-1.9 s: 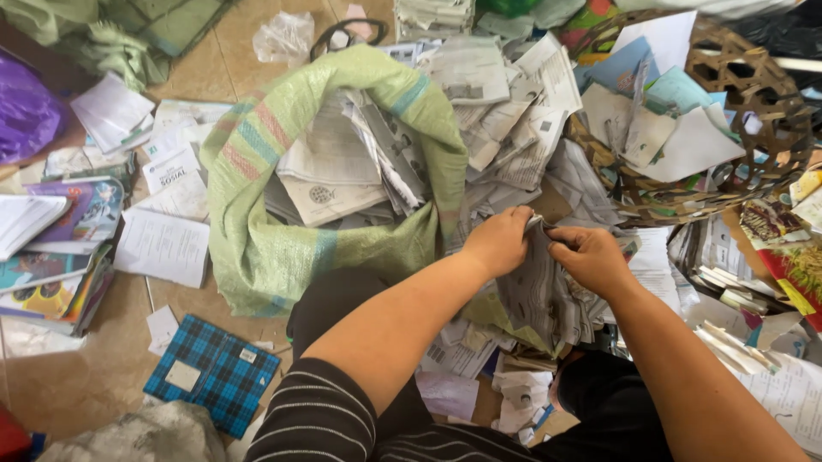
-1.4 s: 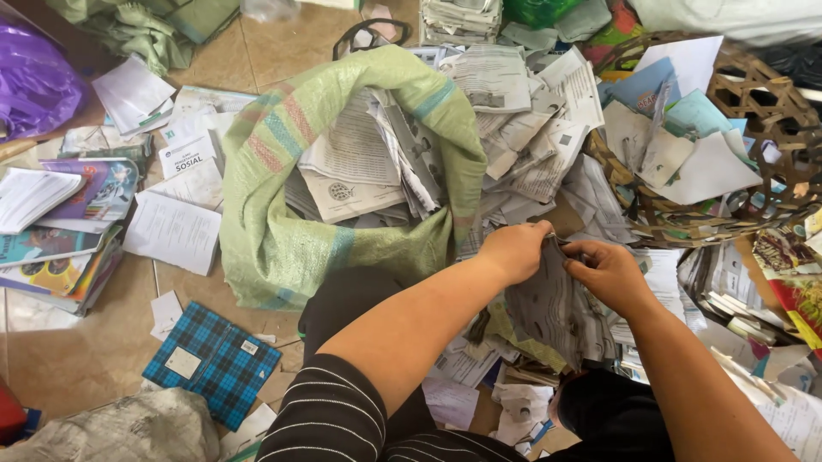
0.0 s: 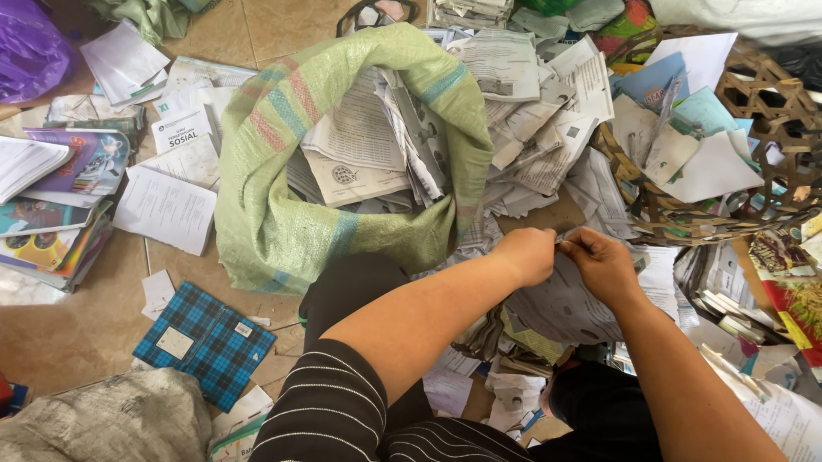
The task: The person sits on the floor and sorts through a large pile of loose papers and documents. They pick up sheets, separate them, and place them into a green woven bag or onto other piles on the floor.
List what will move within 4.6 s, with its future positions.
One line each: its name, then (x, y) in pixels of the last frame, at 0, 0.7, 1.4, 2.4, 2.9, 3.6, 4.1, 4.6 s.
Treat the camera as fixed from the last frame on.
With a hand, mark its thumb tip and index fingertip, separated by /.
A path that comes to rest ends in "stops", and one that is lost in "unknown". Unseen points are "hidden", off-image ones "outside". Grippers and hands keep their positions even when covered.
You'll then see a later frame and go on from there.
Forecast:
worn coverless printed book: (552, 298) (560, 304) (561, 302) (506, 282) (497, 260) (464, 217) (476, 224) (485, 243)
sheaf of printed pages with round pictures: hidden hidden hidden (554, 318) (556, 320) (553, 288) (559, 278) (578, 323)
left hand: (544, 251)/(541, 241) (549, 250)/(548, 239) (549, 243)/(547, 233) (540, 225)/(547, 234) (557, 217)/(557, 224) (531, 178)/(524, 183) (566, 194)/(552, 197) (549, 174)/(505, 185)
right hand: (562, 246)/(563, 251) (567, 243)/(568, 249) (566, 239)/(569, 245) (557, 243)/(562, 256) (572, 238)/(579, 255) (587, 245)/(606, 232) (587, 238)/(602, 236) (597, 265)/(598, 261)

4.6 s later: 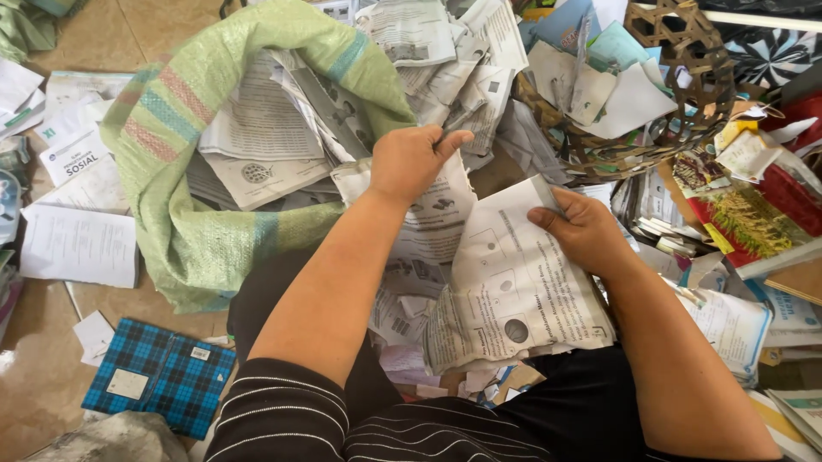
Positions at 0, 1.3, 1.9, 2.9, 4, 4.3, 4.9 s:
worn coverless printed book: (417, 218) (405, 254) (475, 269) (431, 237) (462, 271) (471, 267) (504, 259)
sheaf of printed pages with round pictures: (520, 280) (658, 225) (505, 139) (554, 194) (514, 147) (507, 79) (462, 93)
left hand: (466, 134)/(427, 153) (427, 155)/(419, 146) (551, 206)/(515, 130) (462, 150)/(465, 141) (535, 208)/(515, 213) (532, 186)/(511, 198) (540, 152)/(514, 170)
right hand: (528, 218)/(529, 214) (745, 201)/(748, 199) (541, 167)/(537, 158) (614, 164)/(607, 169) (557, 152)/(558, 142) (573, 70)/(592, 60) (541, 209)/(534, 211)

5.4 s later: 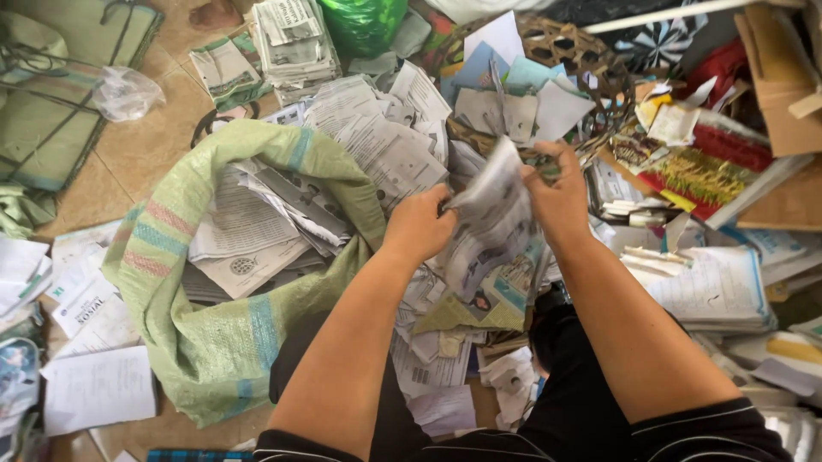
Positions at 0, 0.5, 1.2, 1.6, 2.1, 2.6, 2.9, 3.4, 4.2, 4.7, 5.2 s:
worn coverless printed book: (488, 225) (453, 194) (455, 193) (453, 193) (453, 196) (452, 213) (453, 214) (446, 194) (430, 217) (447, 188) (458, 187)
left hand: (449, 213)/(448, 206) (458, 200)/(445, 187) (473, 208)/(443, 161) (471, 204)/(442, 161) (467, 201)/(443, 166) (447, 215)/(439, 185) (442, 217)/(437, 182) (410, 189)/(429, 168) (422, 225)/(420, 197) (446, 212)/(434, 166) (452, 220)/(455, 171)
right hand: (520, 171)/(531, 153) (457, 171)/(455, 172) (457, 182)/(453, 176) (457, 181)/(454, 175) (460, 180)/(453, 182) (461, 197)/(454, 205) (468, 193)/(465, 206) (476, 179)/(474, 191) (462, 197)/(461, 183) (454, 190)/(455, 195) (465, 187)/(469, 189)

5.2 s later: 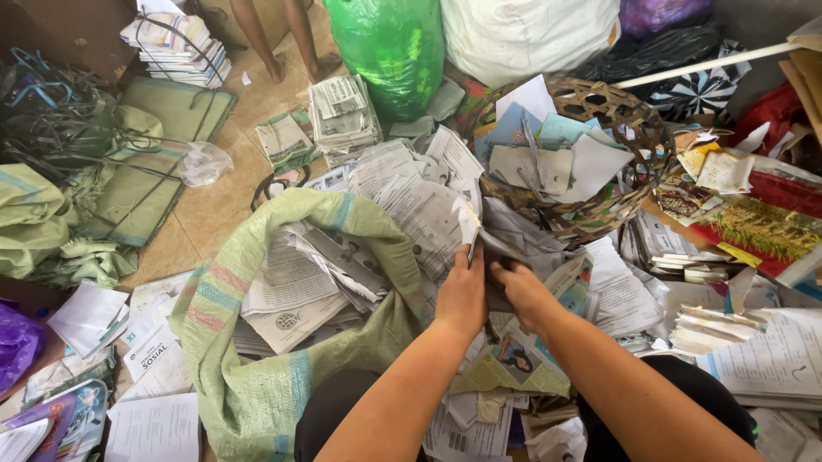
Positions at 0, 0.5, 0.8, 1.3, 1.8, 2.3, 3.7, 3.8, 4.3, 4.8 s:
worn coverless printed book: (482, 257) (479, 259) (487, 266) (495, 282) (503, 280) (497, 286) (466, 307) (465, 312) (435, 315) (409, 301)
sheaf of printed text pages: hidden hidden hidden hidden hidden hidden hidden hidden (501, 307) (496, 291)
left hand: (475, 289)/(477, 242) (468, 291)/(473, 248) (470, 297)/(484, 253) (449, 303)/(466, 259) (454, 304)/(479, 256) (431, 306)/(473, 268) (460, 292)/(456, 285) (461, 292)/(454, 290) (440, 276)/(434, 272) (395, 255)/(388, 249)
right hand: (487, 258)/(493, 257) (478, 276)/(481, 271) (490, 267)/(495, 265) (519, 280)/(516, 267) (514, 272)/(523, 253) (511, 295)/(520, 251) (472, 274)/(478, 273) (474, 272)/(481, 272) (489, 291)/(496, 263) (529, 257)/(533, 256)

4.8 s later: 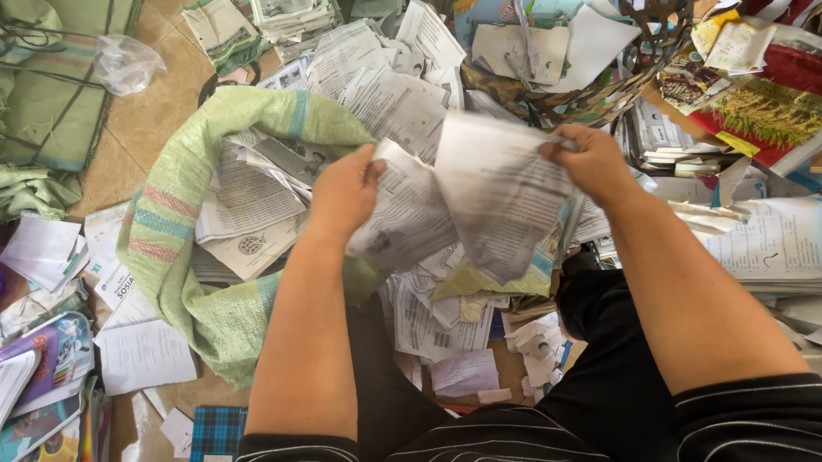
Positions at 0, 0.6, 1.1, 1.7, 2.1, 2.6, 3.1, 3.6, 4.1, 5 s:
worn coverless printed book: (401, 212) (327, 207) (441, 281) (437, 209) (441, 192) (456, 197) (451, 198) (452, 249) (448, 245) (371, 221)
sheaf of printed text pages: (501, 193) (667, 87) (506, 96) (410, 69) stops
sheaf of printed pages with gray box: hidden hidden hidden hidden hidden hidden hidden hidden (524, 238) (502, 224)
left hand: (379, 159)/(372, 151) (268, 171)/(263, 164) (439, 227)/(441, 212) (430, 177)/(426, 180) (443, 185)/(431, 151) (448, 204)/(436, 151) (422, 197)/(421, 183) (439, 218)/(435, 207) (450, 200)/(445, 186) (350, 186)/(339, 169)
right hand: (541, 150)/(546, 148) (737, 127)/(742, 122) (544, 102)/(548, 81) (424, 224)/(437, 170) (433, 208)/(442, 150) (463, 173)/(457, 150) (495, 176)/(489, 174) (456, 187)/(464, 180) (487, 151)/(489, 154) (519, 210)/(523, 193)

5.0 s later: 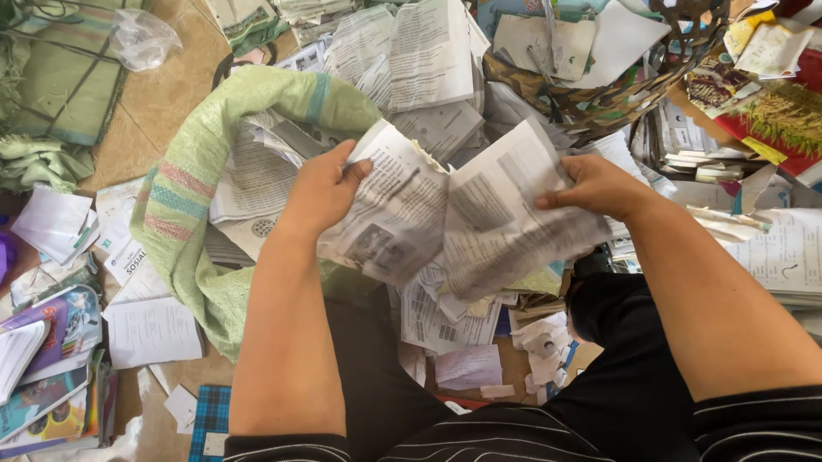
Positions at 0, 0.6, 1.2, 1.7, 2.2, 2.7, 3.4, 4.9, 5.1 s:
worn coverless printed book: (388, 205) (361, 206) (427, 253) (455, 187) (466, 186) (466, 189) (460, 192) (453, 222) (447, 215)
sheaf of printed pages with gray box: (520, 216) (639, 133) (503, 58) (416, 82) stops
left hand: (368, 169)/(358, 151) (304, 172)/(291, 152) (421, 208)/(418, 189) (435, 151)/(429, 146) (463, 149)/(448, 129) (472, 166)/(449, 128) (446, 184)/(447, 171) (405, 184)/(405, 164) (376, 176)/(376, 156)
right hand: (538, 203)/(544, 185) (703, 135)/(708, 126) (566, 92)/(575, 79) (435, 193)/(453, 153) (458, 176)/(461, 148) (469, 180)/(463, 155) (510, 157)/(505, 156) (506, 184)/(516, 182) (547, 167)/(553, 161)

